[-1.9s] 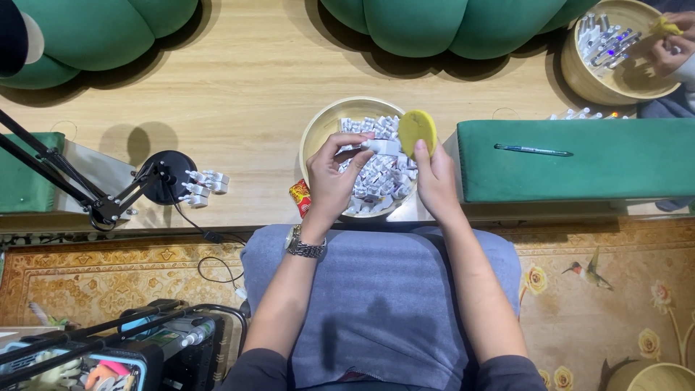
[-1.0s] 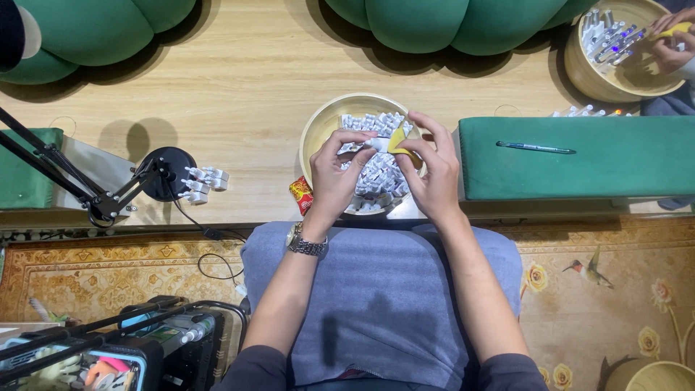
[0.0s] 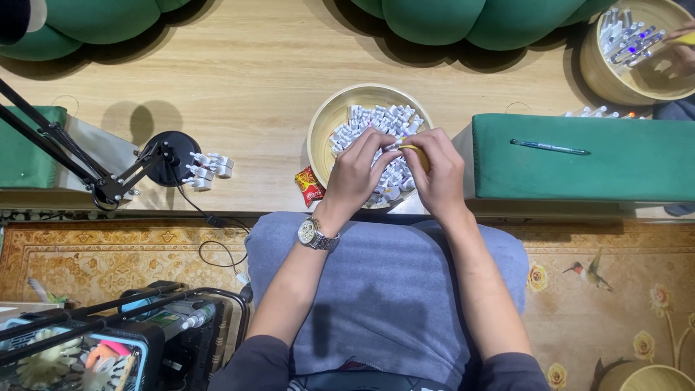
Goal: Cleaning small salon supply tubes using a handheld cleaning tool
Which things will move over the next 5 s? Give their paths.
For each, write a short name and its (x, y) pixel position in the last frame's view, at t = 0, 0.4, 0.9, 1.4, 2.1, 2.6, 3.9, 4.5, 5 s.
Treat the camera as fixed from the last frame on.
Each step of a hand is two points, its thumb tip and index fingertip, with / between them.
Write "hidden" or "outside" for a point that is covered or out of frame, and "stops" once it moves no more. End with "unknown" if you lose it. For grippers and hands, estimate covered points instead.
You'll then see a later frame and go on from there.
round yellow sponge pad: (416, 153) (401, 143) (405, 152) (417, 150) (422, 150) (409, 159) (423, 153) (437, 151) (395, 155)
white bottle with dark heart: (390, 148) (385, 144) (381, 134) (384, 137) (384, 139) (392, 142) (392, 147) (391, 142) (391, 141)
left hand: (400, 152)/(394, 142) (393, 144)/(384, 136) (368, 124)/(353, 125) (387, 134)/(372, 134) (376, 129)/(362, 131) (388, 138)/(375, 141) (393, 138)/(378, 141) (377, 131)/(364, 131) (384, 133)/(371, 132)
right hand: (406, 147)/(403, 141) (401, 150)/(395, 146) (401, 153)/(396, 147) (408, 145)/(406, 138) (413, 145)/(412, 136) (400, 153)/(398, 149) (411, 143)/(412, 141) (427, 141)/(429, 138) (389, 162)/(390, 164)

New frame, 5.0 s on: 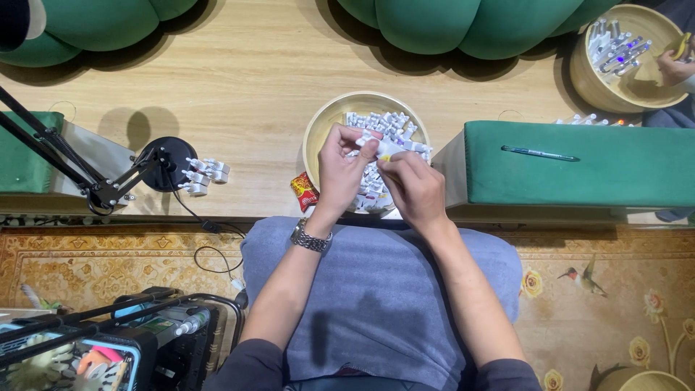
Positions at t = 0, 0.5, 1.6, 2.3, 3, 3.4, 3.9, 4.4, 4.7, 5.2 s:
round yellow sponge pad: (387, 160) (429, 155) (376, 161) (388, 160) (382, 156) (391, 167) (398, 170) (406, 158) (392, 157) (386, 168)
white bottle with dark heart: (382, 147) (381, 146) (366, 155) (357, 152) (366, 151) (364, 150) (372, 157) (376, 150) (375, 153) (361, 149)
left hand: (375, 138)/(363, 138) (363, 133)/(351, 134) (371, 137)/(354, 130) (362, 134)/(338, 126) (376, 143)/(352, 138) (366, 134)/(338, 136) (377, 144)/(352, 142) (378, 143)/(381, 132) (381, 145)/(384, 137) (363, 129)/(364, 123)
right hand: (381, 167)/(382, 169) (433, 138)/(429, 134) (377, 167)/(371, 161) (385, 161)/(380, 153) (378, 165)/(370, 160) (385, 166)/(379, 159) (379, 170)/(385, 153) (390, 157)/(394, 139) (394, 157)/(386, 148) (386, 165)/(377, 163)

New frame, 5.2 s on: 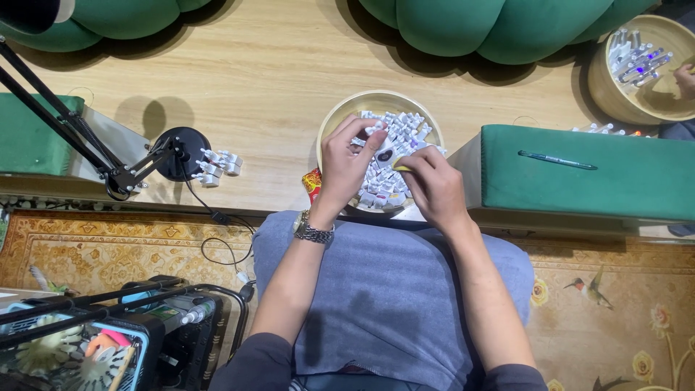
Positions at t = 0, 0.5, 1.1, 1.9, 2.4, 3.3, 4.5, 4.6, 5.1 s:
round yellow sponge pad: (404, 168) (404, 162) (421, 158) (422, 150) (424, 156) (399, 165) (422, 164) stops
white bottle with dark heart: (382, 149) (390, 157) (387, 146) (369, 132) (390, 146) (288, 160) (228, 179) stops
left hand: (385, 128)/(386, 123) (400, 146)/(395, 138) (388, 128)/(383, 125) (357, 112)/(357, 113) (382, 130)/(378, 126) (292, 160)/(287, 158) (287, 161)/(283, 155) (323, 168)/(317, 162) (342, 162)/(343, 165)
right hand: (404, 166)/(395, 164) (406, 161)/(399, 152) (423, 160)/(420, 154) (421, 159)/(419, 152) (415, 150)/(415, 137) (399, 171)/(394, 163) (417, 169)/(415, 159) stops

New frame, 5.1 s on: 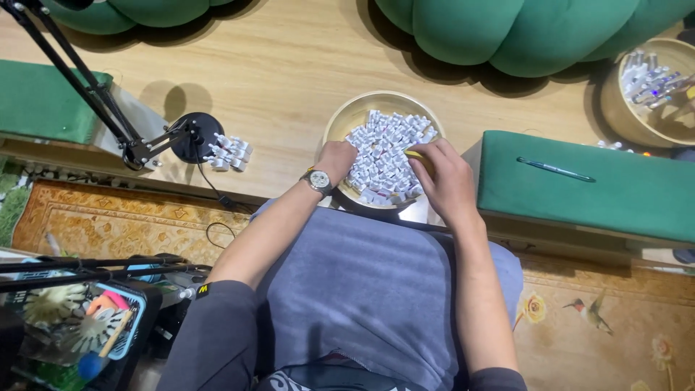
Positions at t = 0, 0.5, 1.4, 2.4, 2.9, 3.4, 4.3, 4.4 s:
round yellow sponge pad: (417, 156) (437, 155) (441, 143) (439, 151) (420, 146) (427, 149) (443, 145) (430, 145)
white bottle with red heart: hidden (349, 134) (410, 129) (404, 117) (412, 130) (413, 136) (397, 117) (406, 125)
left hand: (346, 158)/(348, 160) (346, 130)/(345, 129) (384, 117)/(384, 118) (375, 107)/(374, 115) (390, 120)/(386, 125) (392, 123)/(389, 127) (371, 107)/(370, 113) (381, 115)/(378, 120)
right hand: (411, 160)/(408, 150) (431, 156)/(428, 146) (434, 137)/(440, 139) (429, 145)/(433, 141) (415, 150)/(413, 142) (424, 148)/(422, 144) (437, 139)/(439, 133) (426, 145)/(427, 138)

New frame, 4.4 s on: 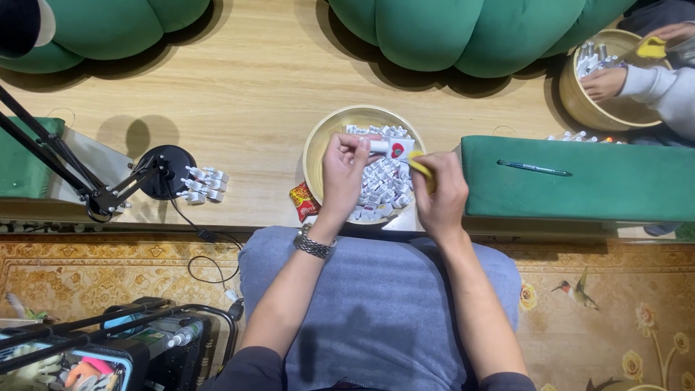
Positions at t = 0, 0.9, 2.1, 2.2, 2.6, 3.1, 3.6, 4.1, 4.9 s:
round yellow sponge pad: (419, 165) (401, 166) (423, 165) (426, 164) (429, 165) (419, 185) (429, 178) (434, 168) (418, 164)
white bottle with red heart: (393, 148) (396, 153) (400, 161) (400, 160) (405, 160) (409, 162) (415, 161) (408, 156) (392, 161)
left hand: (367, 141)/(364, 145) (375, 146)/(372, 149) (391, 154)/(386, 156) (387, 153)/(386, 156) (392, 155)/(393, 158) (390, 154)/(391, 152) (394, 154)/(393, 149) (412, 170)/(390, 140) (401, 166)/(378, 153)
right hand: (415, 165)/(416, 158) (399, 173)/(400, 170) (414, 163)/(414, 157) (418, 161)/(418, 155) (421, 161)/(422, 156) (419, 159)/(406, 155) (441, 153)/(419, 154) (432, 157)/(425, 150) (414, 167)/(407, 163)

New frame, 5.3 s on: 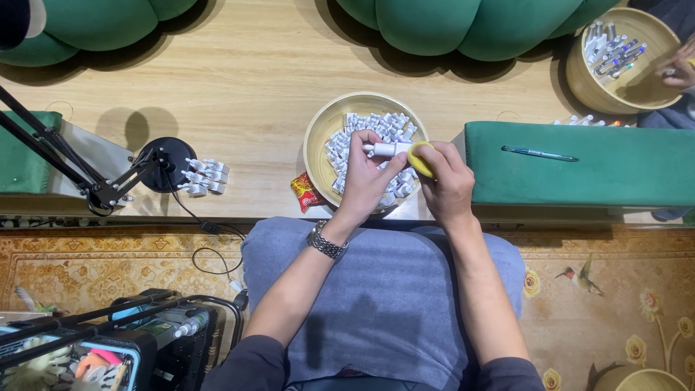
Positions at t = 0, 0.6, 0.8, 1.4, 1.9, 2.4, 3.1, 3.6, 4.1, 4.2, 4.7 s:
round yellow sponge pad: (419, 159) (418, 161) (441, 154) (418, 158) (413, 163) (406, 165) (408, 171) (408, 171) (413, 174) (414, 173) (422, 167)
white bottle with red heart: (392, 150) (392, 144) (380, 138) (385, 147) stops
left hand: (400, 153)/(377, 143) (400, 149)/(374, 135) (384, 143)/(356, 130) (397, 156)/(372, 137) (394, 152)/(372, 128) (390, 156)/(371, 128) (390, 158)/(372, 127) (392, 159)/(374, 127) (388, 154)/(370, 124) (387, 155)/(367, 125) (388, 155)/(363, 130)
right hand: (417, 155)/(412, 150) (416, 155)/(411, 152) (432, 147)/(435, 144) (411, 155)/(404, 149) (404, 163)/(398, 152) (401, 165)/(393, 151) (401, 167)/(396, 154) (398, 167)/(394, 154) (404, 166)/(401, 156) (404, 164)/(402, 158) (414, 164)/(412, 151)

